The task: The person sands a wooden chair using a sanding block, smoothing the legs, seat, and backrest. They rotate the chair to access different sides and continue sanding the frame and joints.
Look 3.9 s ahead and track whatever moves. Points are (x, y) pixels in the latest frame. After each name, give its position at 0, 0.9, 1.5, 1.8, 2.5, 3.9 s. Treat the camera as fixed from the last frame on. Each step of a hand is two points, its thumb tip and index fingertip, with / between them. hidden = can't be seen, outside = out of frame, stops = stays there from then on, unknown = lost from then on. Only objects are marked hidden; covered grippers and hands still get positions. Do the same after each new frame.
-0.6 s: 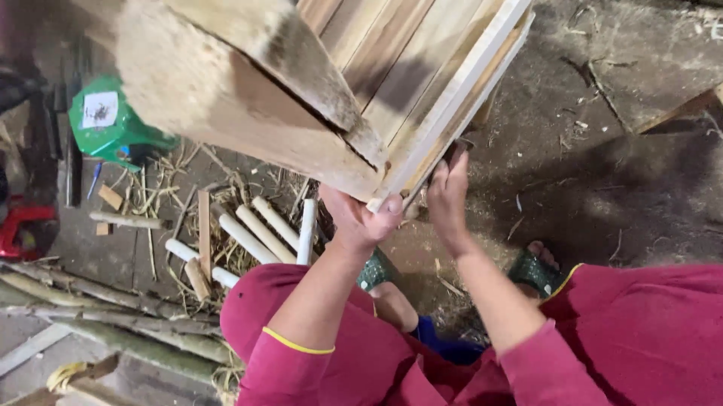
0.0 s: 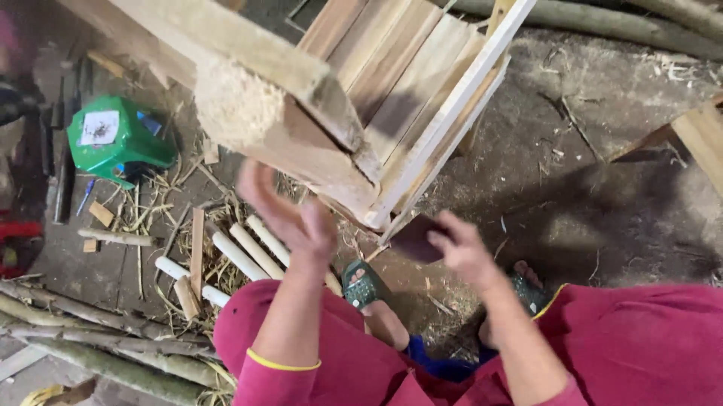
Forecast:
small wooden armchair: (361, 113) (347, 58) (353, 98) (357, 88) (357, 88) (351, 73)
maroon sandpaper piece with tan backing: (418, 239) outside (572, 50) (569, 45) hidden (499, 88)
left hand: (317, 210)/(255, 166) (240, 62)/(215, 48) (204, 171)/(181, 161) (263, 259)/(251, 252) (459, 126)/(445, 97) (472, 127)/(505, 90)
right hand: (437, 228)/(435, 227) outside (673, 14)/(677, 3) (633, 46)/(636, 34) (696, 22)/outside (558, 121)/(567, 32)

